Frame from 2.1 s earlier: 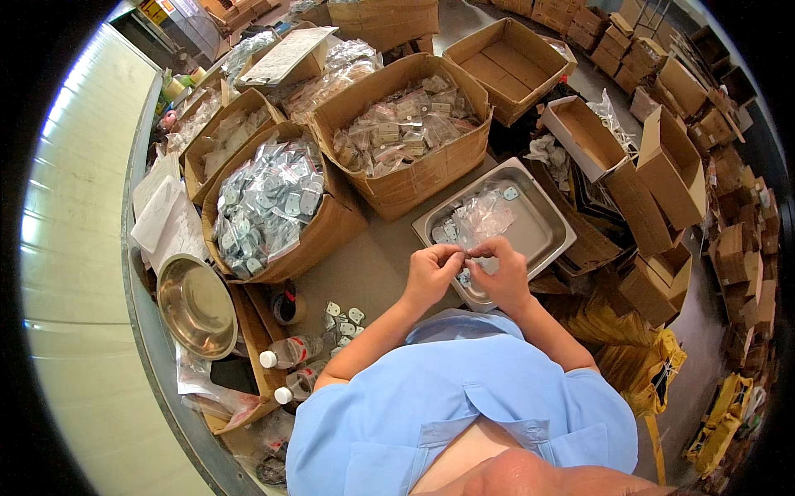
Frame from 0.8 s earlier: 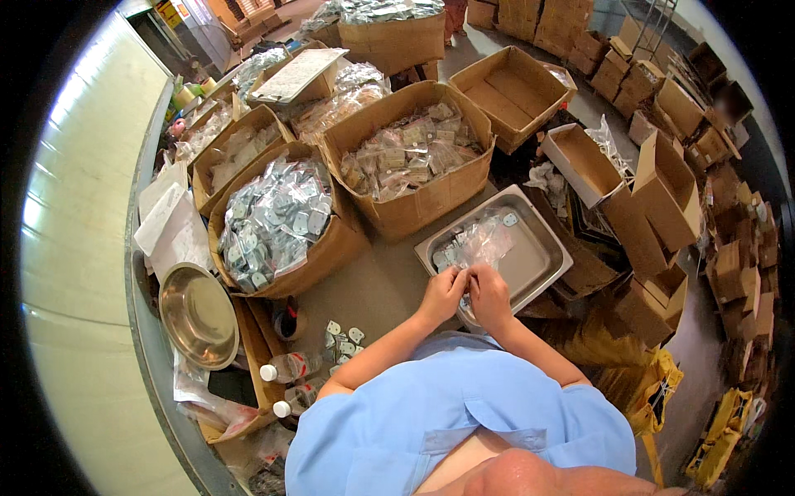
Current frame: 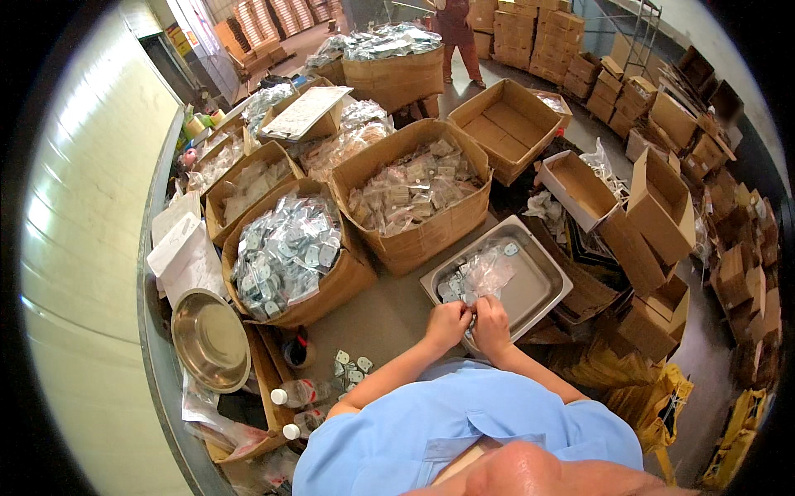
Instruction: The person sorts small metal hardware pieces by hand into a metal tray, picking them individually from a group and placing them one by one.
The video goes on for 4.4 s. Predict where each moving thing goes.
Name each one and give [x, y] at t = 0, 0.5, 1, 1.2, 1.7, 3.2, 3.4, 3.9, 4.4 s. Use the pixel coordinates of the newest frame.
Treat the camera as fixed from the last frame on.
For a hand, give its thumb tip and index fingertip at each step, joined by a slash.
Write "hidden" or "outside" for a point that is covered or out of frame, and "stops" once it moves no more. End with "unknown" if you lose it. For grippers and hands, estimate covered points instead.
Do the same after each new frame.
small clear plastic bag: [471, 310] [473, 311] [472, 313] [475, 318] [460, 324] [445, 333] [440, 337] [444, 334] [459, 336]
left hand: [470, 310]/[464, 313] [471, 307]/[466, 314] [473, 312]/[469, 313] [474, 318]/[466, 319] [459, 338]/[462, 313] [451, 338]/[456, 310] [447, 338]/[451, 309] [453, 332]/[456, 312] [474, 339]/[481, 320]
right hand: [476, 314]/[475, 310] [478, 309]/[478, 301] [479, 314]/[478, 311] [481, 312]/[477, 308] [457, 334]/[455, 327] [475, 310]/[468, 295] [473, 308]/[464, 289] [481, 319]/[481, 304] [472, 326]/[465, 311]

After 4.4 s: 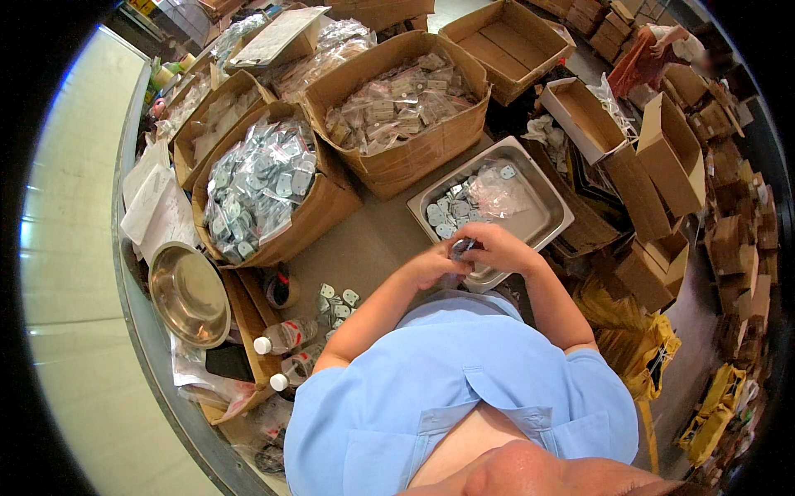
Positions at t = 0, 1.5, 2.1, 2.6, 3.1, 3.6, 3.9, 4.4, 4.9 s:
small clear plastic bag: [452, 267] [441, 265] [458, 246] [459, 251] [447, 256] [445, 246] [448, 247] [461, 260] [341, 216]
left hand: [468, 272]/[476, 250] [454, 277]/[462, 244] [453, 242]/[458, 238] [454, 242]/[453, 246] [442, 248]/[440, 252] [428, 235]/[430, 239] [434, 237]/[435, 237] [450, 256]/[450, 251] [311, 212]/[309, 215]
right hand: [467, 257]/[458, 240] [453, 263]/[448, 245] [467, 247]/[472, 238] [462, 252]/[467, 243] [455, 258]/[460, 251] [468, 241]/[473, 238] [465, 243]/[469, 238] [467, 254]/[470, 248] [503, 212]/[507, 203]

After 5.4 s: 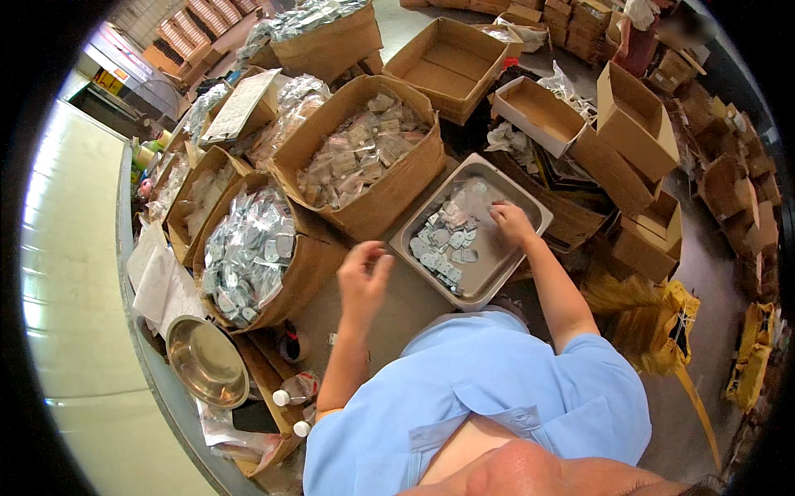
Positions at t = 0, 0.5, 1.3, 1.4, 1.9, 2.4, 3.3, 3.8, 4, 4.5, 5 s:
small clear plastic bag: [487, 208] [444, 249] [428, 267] [429, 266] [430, 272] [431, 267] [440, 272] stops
left hand: [387, 256]/[381, 246] [426, 262]/[427, 263] [422, 265]/[422, 273] [424, 266]/[424, 274] [423, 269]/[428, 269] [425, 268]/[430, 268] [435, 272]/[441, 268] [429, 269]/[436, 266] [430, 268]/[437, 266] [437, 267]/[442, 273] [440, 277]/[434, 267]
right hand: [491, 214]/[492, 213] [457, 249]/[462, 249] [433, 269]/[434, 258] [436, 267]/[439, 256] [437, 270]/[440, 261] [441, 265]/[442, 259] [443, 269]/[452, 253] [441, 267]/[450, 255] [441, 267]/[448, 258] [446, 265]/[448, 259] [444, 276]/[435, 268]

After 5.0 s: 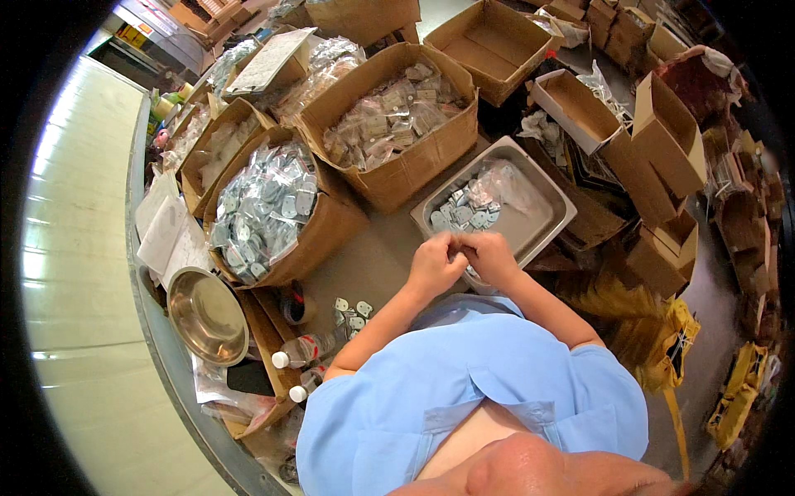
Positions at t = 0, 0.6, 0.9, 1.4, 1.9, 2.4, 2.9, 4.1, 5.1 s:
small clear plastic bag: [458, 250] [430, 261] [436, 262] [442, 262] [444, 270] [432, 275] [433, 275] [432, 281] [446, 275]
left hand: [459, 255]/[454, 243] [444, 267]/[432, 246] [451, 269]/[438, 246] [456, 271]/[445, 246] [454, 278]/[459, 252] [446, 278]/[444, 250] [446, 272]/[442, 248] [441, 282]/[442, 255] [448, 287]/[461, 247]
right hand: [463, 254]/[455, 245] [485, 228]/[495, 214] [481, 251]/[486, 230] [478, 253]/[484, 238] [470, 240]/[474, 227] [454, 242]/[455, 228] [458, 248]/[459, 228] [462, 245]/[455, 231] [456, 278]/[451, 271]

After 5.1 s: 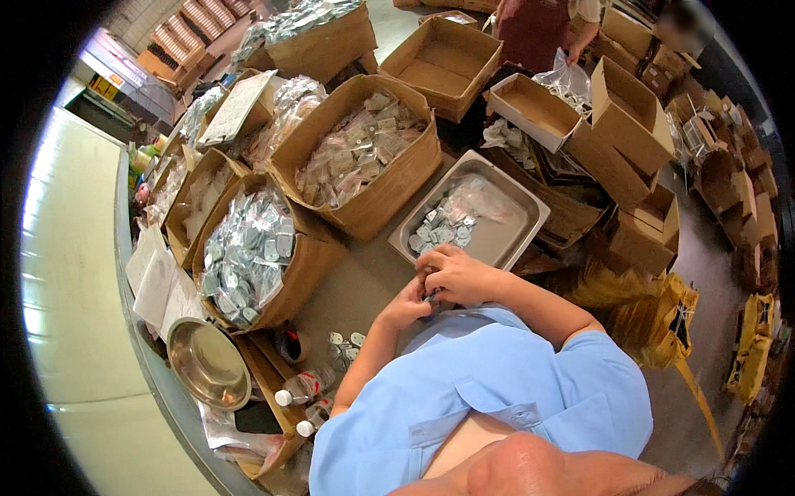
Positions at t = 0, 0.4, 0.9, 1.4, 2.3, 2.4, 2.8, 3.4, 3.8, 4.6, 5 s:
small clear plastic bag: hidden hidden hidden [472, 211] [435, 268] [431, 270] [425, 263] [438, 264] [439, 268] [440, 271] [435, 280]
left hand: [433, 307]/[441, 266] [427, 283]/[429, 270] [427, 280]/[427, 283] [267, 262]/[273, 266] [429, 258]/[439, 258] [426, 260]/[434, 259] [422, 260]/[429, 257] [432, 264]/[436, 265] [433, 270]/[437, 267] [437, 273]/[432, 279] [437, 289]/[434, 263]
right hand: [440, 297]/[434, 291] [439, 282]/[438, 277] [437, 286]/[437, 280] [481, 222]/[481, 214] [445, 267]/[441, 258] [441, 273]/[435, 262] [435, 276]/[431, 258] [441, 265]/[443, 252] [443, 266]/[451, 249] [446, 261]/[442, 258] [436, 284]/[433, 278]

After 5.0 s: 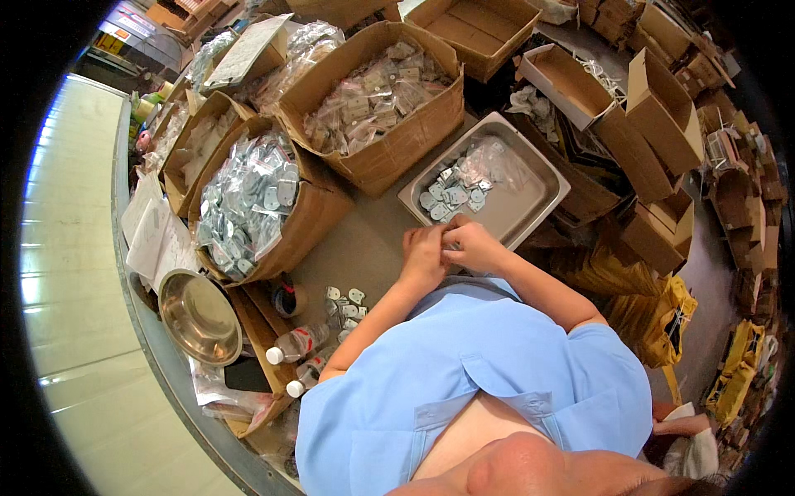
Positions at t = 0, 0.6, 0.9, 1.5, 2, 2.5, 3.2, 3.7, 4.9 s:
small clear plastic bag: [445, 243] [433, 245] [440, 245] [424, 249] [414, 252] [430, 256] [436, 266] stops
small square metal plate: hidden [450, 180] [444, 215] [424, 246] hidden hidden hidden hidden hidden
small square metal plate: hidden hidden hidden hidden hidden hidden [471, 240] [435, 259] hidden
left hand: [445, 252]/[446, 225] [446, 254]/[438, 231] [454, 252]/[447, 232] [444, 257]/[437, 230] [428, 252]/[420, 222] [445, 259]/[442, 227] [449, 272]/[449, 238] [447, 271]/[454, 222] [447, 255]/[458, 223]
right hand: [445, 247]/[442, 240] [462, 203]/[456, 190] [445, 226]/[439, 209] [452, 209]/[455, 190] [447, 216]/[441, 202] [442, 213]/[441, 200] [480, 253]/[481, 237] [447, 261]/[437, 245] [448, 266]/[443, 252]

